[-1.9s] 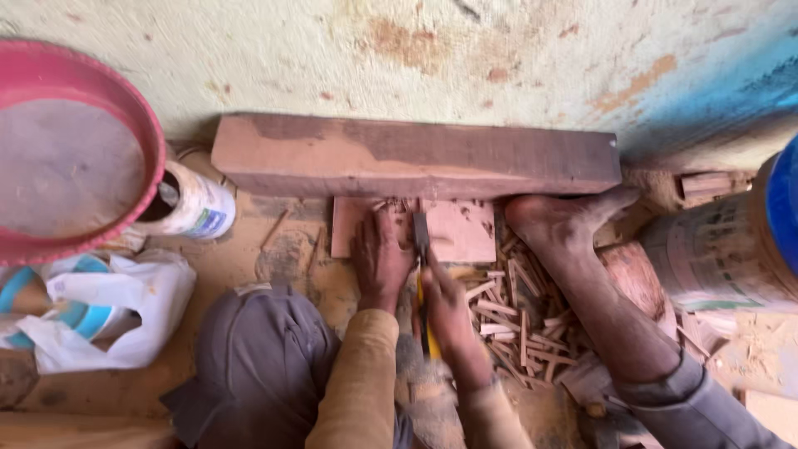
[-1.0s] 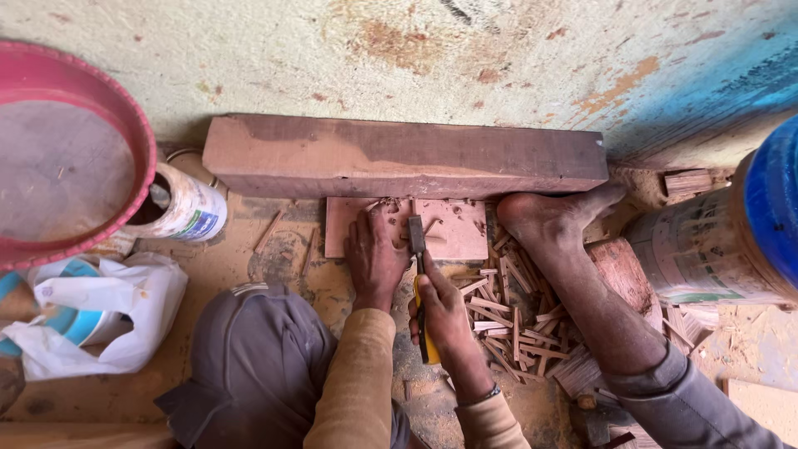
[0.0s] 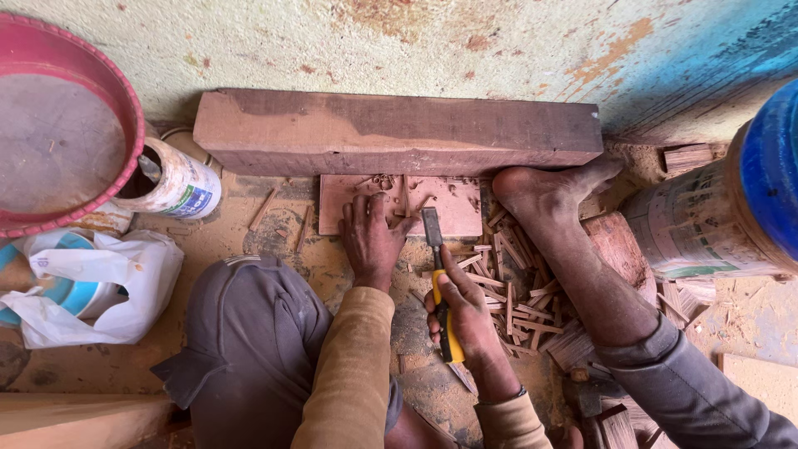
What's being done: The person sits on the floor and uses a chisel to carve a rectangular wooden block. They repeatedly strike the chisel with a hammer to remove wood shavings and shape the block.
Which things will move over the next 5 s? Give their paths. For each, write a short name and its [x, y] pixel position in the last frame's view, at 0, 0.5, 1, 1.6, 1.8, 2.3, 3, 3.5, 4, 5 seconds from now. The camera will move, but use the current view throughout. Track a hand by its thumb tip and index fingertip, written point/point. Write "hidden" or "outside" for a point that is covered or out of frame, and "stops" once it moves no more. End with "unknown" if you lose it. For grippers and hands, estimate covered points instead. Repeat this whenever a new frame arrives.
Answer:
chisel with yellow and black handle: [441, 282] [423, 286] [407, 250] [416, 260] [413, 261] [415, 257] [452, 263] [466, 278] [432, 289] [413, 280]
left hand: [414, 219]/[381, 196] [401, 223]/[372, 180] [406, 211]/[371, 179] [394, 223]/[375, 175] [401, 215]/[371, 173] [389, 211]/[372, 176] [412, 222]/[387, 184] [414, 217]/[393, 208] [409, 223]/[378, 185] [406, 224]/[374, 182]
right hand: [442, 277]/[445, 248] [422, 278]/[427, 253] [408, 242]/[415, 219] [416, 253]/[422, 229] [412, 255]/[419, 229] [414, 246]/[417, 221] [444, 276]/[459, 236] [461, 292]/[466, 268] [432, 293]/[440, 260] [406, 278]/[421, 249]

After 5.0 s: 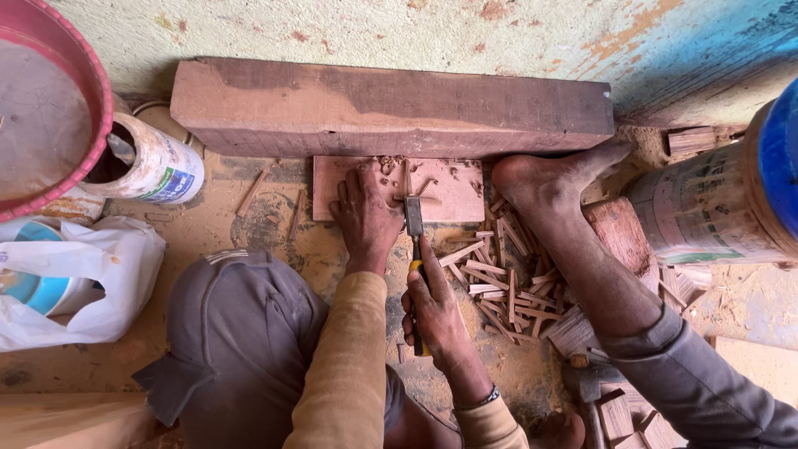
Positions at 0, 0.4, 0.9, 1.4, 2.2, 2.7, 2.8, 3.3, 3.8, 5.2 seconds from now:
chisel with yellow and black handle: [418, 273] [419, 275] [414, 263] [412, 266] [414, 235] [415, 249] [413, 243] [413, 249] [418, 221] [437, 275]
thin wooden peg: [408, 178] [410, 179] [405, 175] [403, 176] [405, 171] [406, 168] [404, 161] [404, 166] hidden [408, 177]
left hand: [406, 210]/[372, 164] [402, 209]/[368, 165] [406, 199]/[365, 161] [406, 193]/[362, 157] [390, 184]/[365, 153] [410, 184]/[366, 156] [409, 188]/[363, 159] [410, 185]/[364, 156] [407, 192]/[366, 159] [408, 210]/[392, 169]
right hand: [412, 272]/[426, 239] [414, 276]/[426, 239] [410, 263]/[422, 226] [407, 265]/[417, 229] [408, 230]/[417, 192] [411, 247]/[421, 212] [408, 239]/[418, 204] [411, 247]/[423, 213] [419, 222]/[423, 193] [432, 278]/[438, 240]

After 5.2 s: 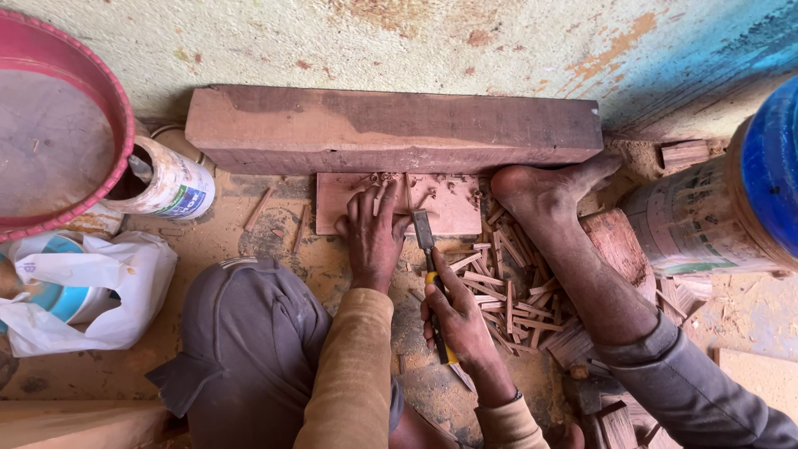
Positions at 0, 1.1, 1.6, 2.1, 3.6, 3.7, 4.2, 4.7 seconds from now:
chisel with yellow and black handle: [435, 284] [413, 235] [417, 258] [416, 252] [498, 298] [498, 297] [498, 292] [490, 291]
thin wooden peg: [409, 193] hidden [403, 181] [403, 180] [400, 200] [388, 195] [413, 190] [414, 193]
left hand: [410, 224]/[394, 185] [415, 213]/[373, 173] [414, 211]/[370, 166] [409, 210]/[371, 171] [392, 199]/[396, 182] [382, 182]/[383, 172] [393, 175]/[397, 164] [413, 180]/[413, 171]
right hand: [430, 287]/[437, 252] [405, 233]/[411, 203] [414, 253]/[420, 225] [413, 246]/[420, 216] [497, 300]/[511, 259] [497, 296]/[512, 257] [499, 292]/[513, 258] [489, 289]/[506, 256]

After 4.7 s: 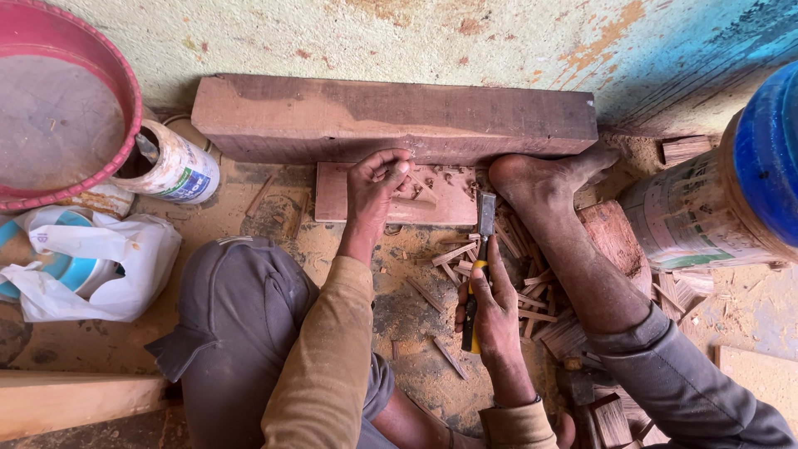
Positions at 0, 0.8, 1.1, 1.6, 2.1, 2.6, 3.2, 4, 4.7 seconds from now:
chisel with yellow and black handle: [479, 271] [477, 271] [476, 271] [474, 271] [545, 262] [567, 260] [531, 256] [507, 253] [494, 254]
thin wooden peg: [405, 173] [418, 180] [408, 177] [406, 172] [313, 194] [209, 219] stops
thin wooden peg: [425, 294] [425, 294] [425, 294] [425, 294] [425, 294] [440, 270] [467, 224] [404, 173] [407, 165]
left hand: [406, 163]/[407, 155] [406, 162]/[404, 152] [409, 170]/[413, 161] [403, 179]/[410, 155] [326, 195]/[317, 140] [432, 285]/[437, 284] [463, 215]/[474, 189] [413, 174]/[413, 153] [408, 162]/[409, 162]
right hand: [477, 268]/[496, 238] [475, 273]/[493, 241] [473, 272]/[492, 240] [469, 274]/[488, 240] [543, 264]/[568, 225] [551, 265]/[563, 243] [518, 261]/[529, 235] [493, 260]/[503, 239] [479, 262]/[491, 239]

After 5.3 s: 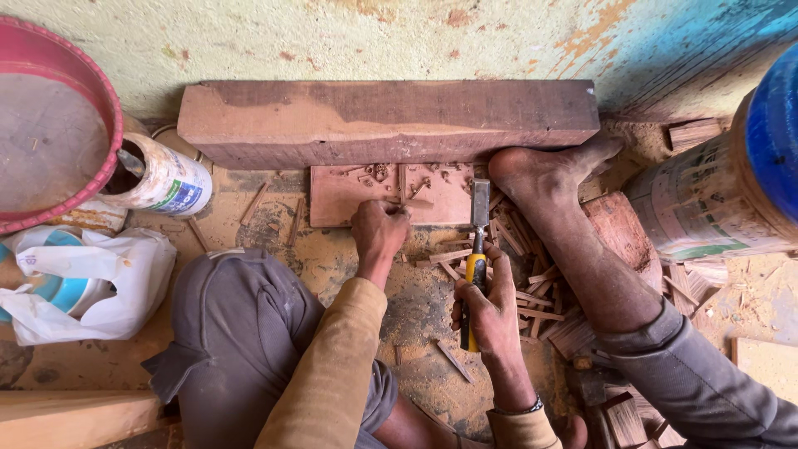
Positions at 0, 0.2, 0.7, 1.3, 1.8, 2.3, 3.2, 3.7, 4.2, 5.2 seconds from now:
chisel with yellow and black handle: [476, 264] [476, 267] [445, 268] [418, 261] [410, 254] [411, 262] [439, 237] [414, 271] [413, 262] [443, 266]
left hand: [405, 210]/[403, 218] [401, 210]/[400, 215] [408, 208]/[389, 203] [403, 211]/[375, 184] [405, 212]/[375, 184] [403, 210]/[374, 185] [406, 212]/[372, 184] [404, 213]/[373, 185] [406, 210]/[374, 190] [401, 219]/[413, 200]
right hand: [461, 283]/[478, 249] [460, 286]/[479, 250] [437, 283]/[450, 245] [413, 269]/[427, 237] [405, 257]/[419, 227] [407, 262]/[418, 232] [441, 237]/[452, 210] [407, 267]/[422, 235] [415, 262]/[426, 235] [440, 264]/[451, 230]

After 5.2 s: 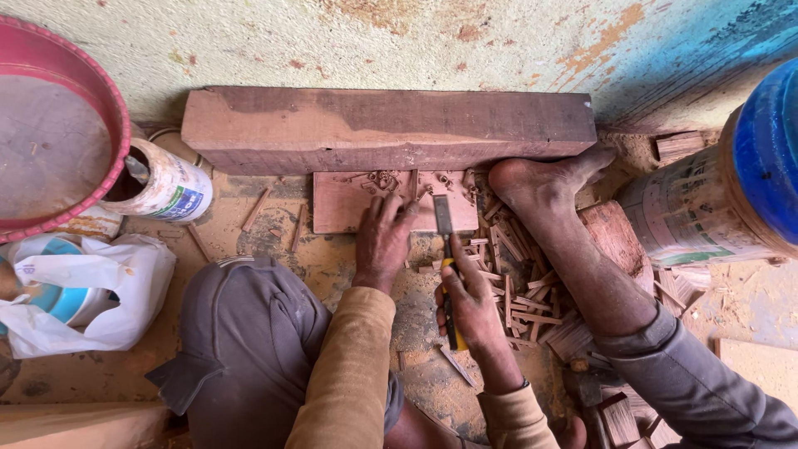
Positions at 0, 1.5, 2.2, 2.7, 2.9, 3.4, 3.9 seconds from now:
chisel with yellow and black handle: [449, 271] [418, 251] [459, 265] [460, 273] [454, 274] [438, 277] [425, 268]
left hand: [401, 222]/[413, 204] [418, 211]/[380, 167] [407, 202]/[405, 187] [404, 226]/[417, 203] [415, 222]/[417, 204] [415, 216]/[399, 177] [419, 216]/[390, 173]
right hand: [446, 269]/[455, 236] [414, 250]/[428, 222] [455, 260]/[467, 232] [456, 269]/[468, 239] [450, 271]/[462, 240] [434, 278]/[443, 246] [423, 265]/[432, 236]

